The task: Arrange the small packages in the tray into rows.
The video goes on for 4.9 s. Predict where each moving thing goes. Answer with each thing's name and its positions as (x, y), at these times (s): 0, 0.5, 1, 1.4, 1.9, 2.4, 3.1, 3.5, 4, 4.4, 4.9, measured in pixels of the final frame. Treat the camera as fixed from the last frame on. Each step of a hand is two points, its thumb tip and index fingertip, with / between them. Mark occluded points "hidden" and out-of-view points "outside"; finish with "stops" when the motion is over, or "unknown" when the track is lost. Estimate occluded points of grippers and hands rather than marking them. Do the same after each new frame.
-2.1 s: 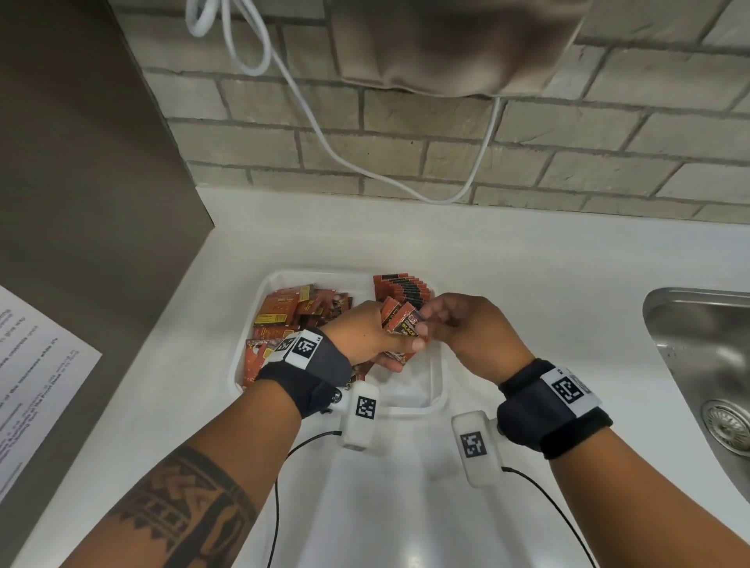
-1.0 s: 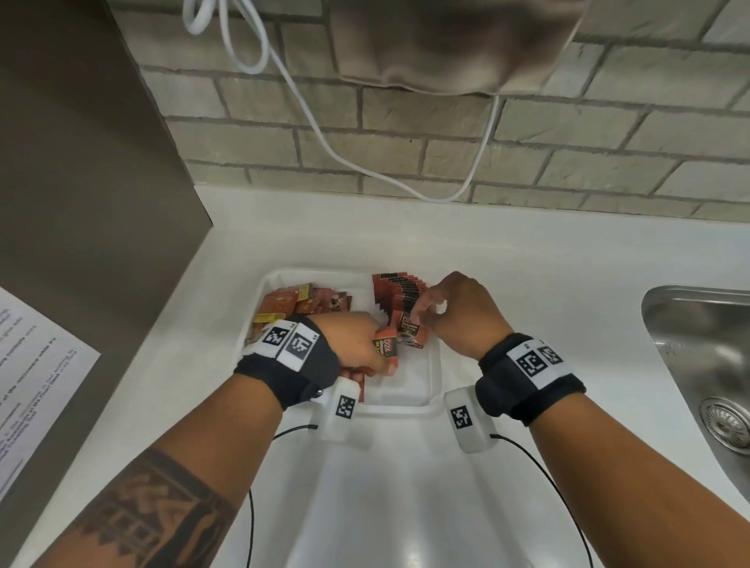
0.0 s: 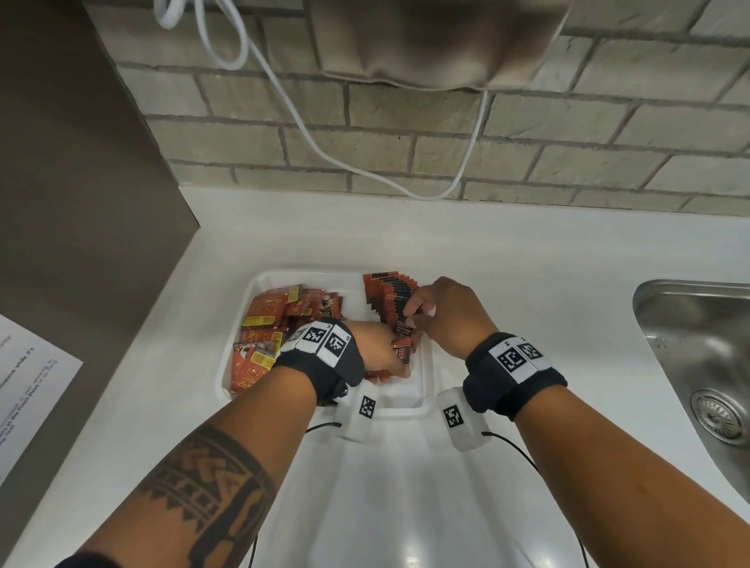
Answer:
bunch of orange sachets: (400, 351) (399, 350) (398, 350) (398, 348) (398, 350) (385, 337) (363, 311) (386, 351) (401, 354) (400, 353) (390, 313)
orange coffee sachet: hidden hidden hidden hidden hidden (396, 322) (403, 317) (404, 335) (407, 334) (406, 333) hidden
left hand: (408, 370)/(393, 369) (408, 369)/(393, 369) (408, 368)/(394, 369) (407, 368)/(397, 367) (408, 372)/(394, 371) (410, 348)/(418, 338) (393, 338)/(379, 335) (399, 375)/(377, 372) (412, 373)/(389, 372) (411, 375)/(388, 375) (401, 345)/(414, 334)
right hand: (413, 316)/(405, 316) (422, 319)/(413, 319) (419, 329)/(410, 323) (418, 331)/(413, 323) (421, 323)/(415, 321) (408, 320)/(408, 314) (417, 295)/(416, 297) (417, 322)/(408, 328) (411, 327)/(408, 322) (411, 327)/(409, 321) (414, 308)/(412, 308)

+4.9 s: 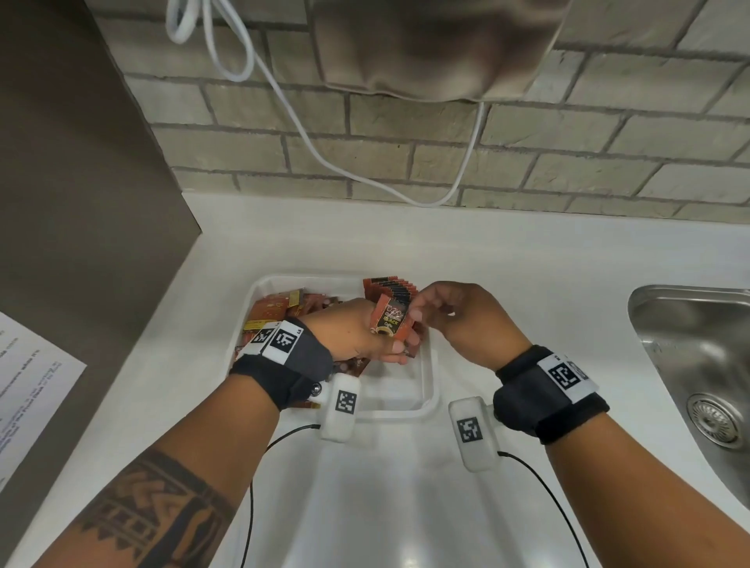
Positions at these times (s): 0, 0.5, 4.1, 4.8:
left hand: (401, 348)/(413, 337) (413, 353)/(405, 328) (369, 344)/(370, 353) (330, 336)/(339, 336)
right hand: (413, 311)/(412, 311) (412, 301)/(411, 301) (409, 360)/(399, 361) (400, 371)/(390, 377)

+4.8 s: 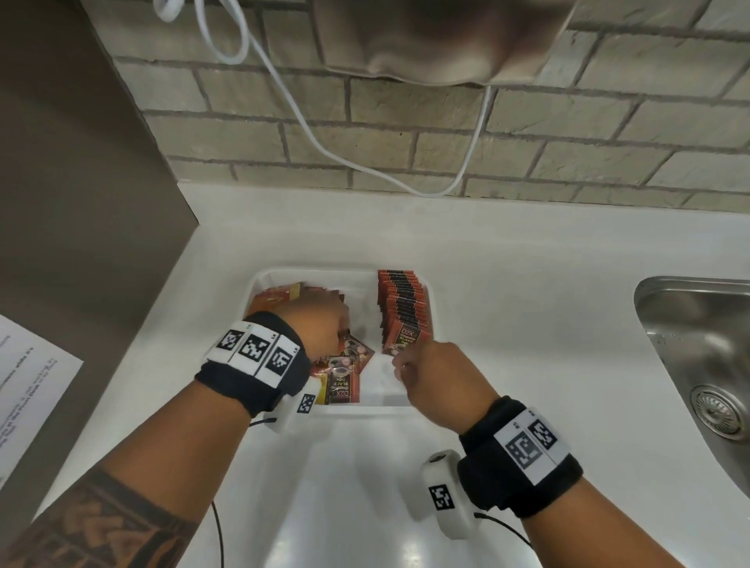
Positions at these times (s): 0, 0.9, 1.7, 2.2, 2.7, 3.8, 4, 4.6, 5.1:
small bunch of orange sachets: (355, 354) (342, 362) (353, 364) (325, 374) (367, 373) (365, 359) (359, 343) (361, 321) (394, 332)
bunch of orange sachets: (313, 303) (313, 303) (313, 303) (313, 303) (340, 344) (316, 322) (306, 322) (338, 308) (361, 316)
left hand: (332, 331)/(341, 331) (331, 351)/(331, 343) (305, 410)/(312, 398) (312, 366)/(317, 357) (328, 346)/(360, 323) (313, 337)/(313, 317) (305, 335)/(308, 319) (356, 320)/(366, 298) (362, 331)/(368, 283)
right hand: (404, 367)/(394, 372) (352, 376)/(364, 349) (372, 351)/(365, 347) (338, 369)/(330, 349) (370, 368)/(368, 346) (371, 357)/(366, 341) (356, 340)/(358, 330) (369, 287)/(347, 291) (376, 313)/(381, 301)

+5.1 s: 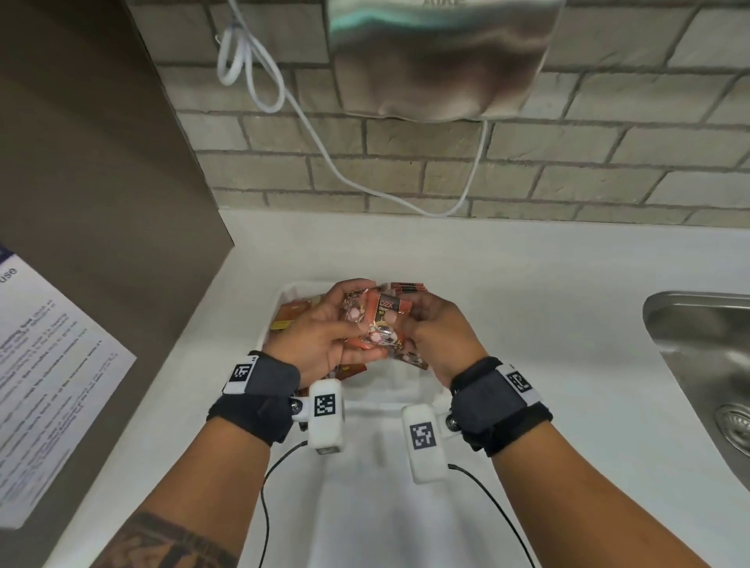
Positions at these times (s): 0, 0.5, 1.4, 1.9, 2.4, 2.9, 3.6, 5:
small bunch of orange sachets: (402, 331) (395, 314) (390, 307) (391, 302) (388, 297) (379, 306) (380, 308) (359, 327)
bunch of orange sachets: (373, 316) (337, 304) (337, 304) (327, 300) (336, 301) (334, 292) (333, 291) (330, 283)
left hand: (372, 328)/(379, 287) (341, 296)/(330, 277) (342, 306)/(333, 280) (326, 292)/(313, 275) (342, 291)/(328, 274) (322, 269)/(332, 274) (339, 282)/(337, 265) (358, 297)/(338, 270)
right hand: (386, 315)/(391, 305) (397, 300)/(394, 293) (383, 299)/(382, 276) (381, 297)/(384, 286) (356, 300)/(363, 279) (360, 314)/(348, 302) (363, 314)/(364, 285) (361, 325)/(365, 301)

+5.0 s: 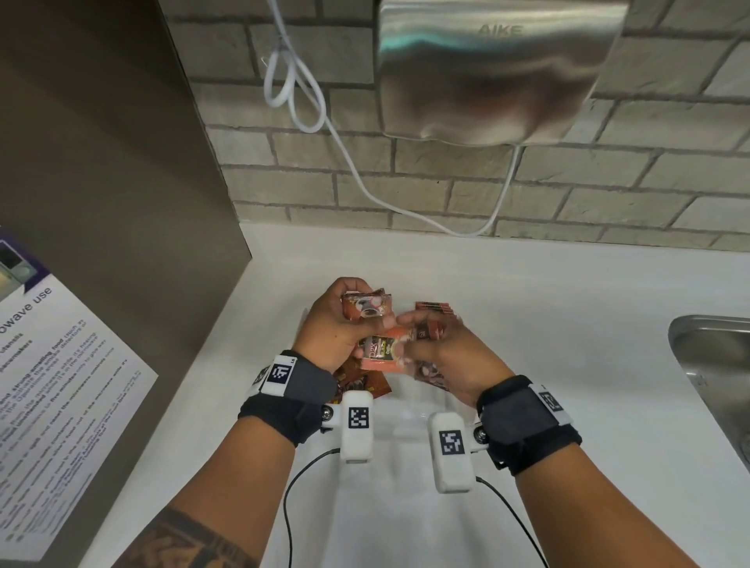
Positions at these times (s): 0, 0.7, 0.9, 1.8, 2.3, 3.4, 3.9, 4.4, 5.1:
small bunch of orange sachets: (393, 351) (432, 356) (430, 355) (437, 350) (426, 353) hidden hidden hidden hidden
bunch of orange sachets: (367, 307) (368, 319) (379, 325) (374, 331) hidden (420, 333) (410, 339) (412, 328) (402, 376)
orange coffee sachet: hidden hidden hidden hidden hidden hidden (417, 326) (433, 331) (446, 375)
left hand: (393, 320)/(372, 293) (370, 320)/(368, 295) (394, 340)/(380, 305) (383, 343)/(380, 324) (413, 372)/(429, 298) (443, 317)/(459, 314) (435, 339)/(441, 321) (455, 365)/(445, 318) (400, 386)/(418, 383)
right hand: (395, 350)/(398, 324) (408, 339)/(417, 322) (399, 326)/(417, 322) (416, 311)/(405, 309) (393, 336)/(383, 329) (421, 324)/(408, 310) (431, 317)/(431, 309) (441, 320)/(439, 312) (460, 360)/(456, 362)

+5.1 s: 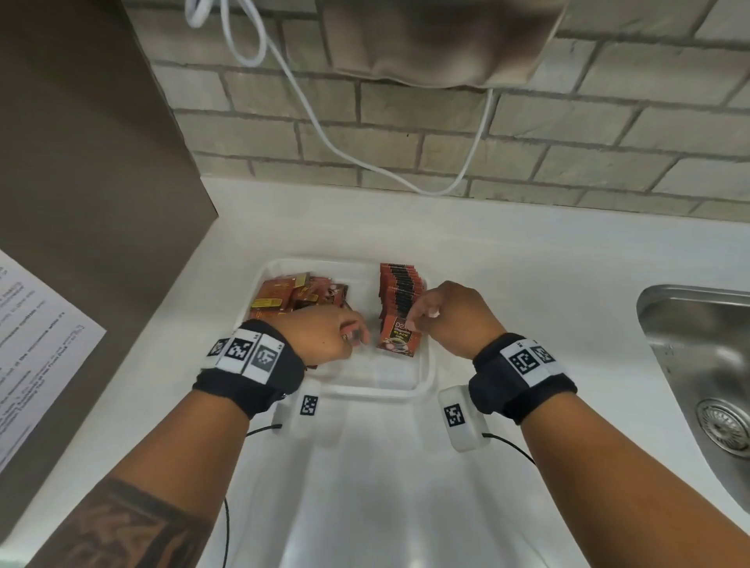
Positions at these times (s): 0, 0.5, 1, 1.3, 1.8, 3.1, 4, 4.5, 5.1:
bunch of orange sachets: (354, 336) (396, 350) (396, 348) (394, 347) (371, 327) (389, 356) (378, 343) (369, 320) (371, 342)
orange coffee sachet: hidden hidden hidden hidden (382, 311) (405, 336) (407, 337) (407, 337) hidden
orange coffee sachet: hidden hidden hidden hidden hidden hidden hidden (387, 305) (401, 336)
left hand: (351, 346)/(371, 343) (372, 370)/(385, 367) (380, 367)/(391, 363) (380, 364)/(389, 363) (399, 333)/(395, 325) (401, 374)/(392, 364) (379, 360)/(381, 360) (390, 340)/(388, 327) (383, 366)/(365, 367)
right hand: (415, 321)/(410, 324) (415, 324)/(407, 328) (410, 329)/(409, 322) (412, 323)/(410, 318) (395, 313)/(399, 304) (415, 325)/(404, 332) (412, 315)/(408, 313) (399, 295)/(401, 290) (413, 322)/(405, 326)

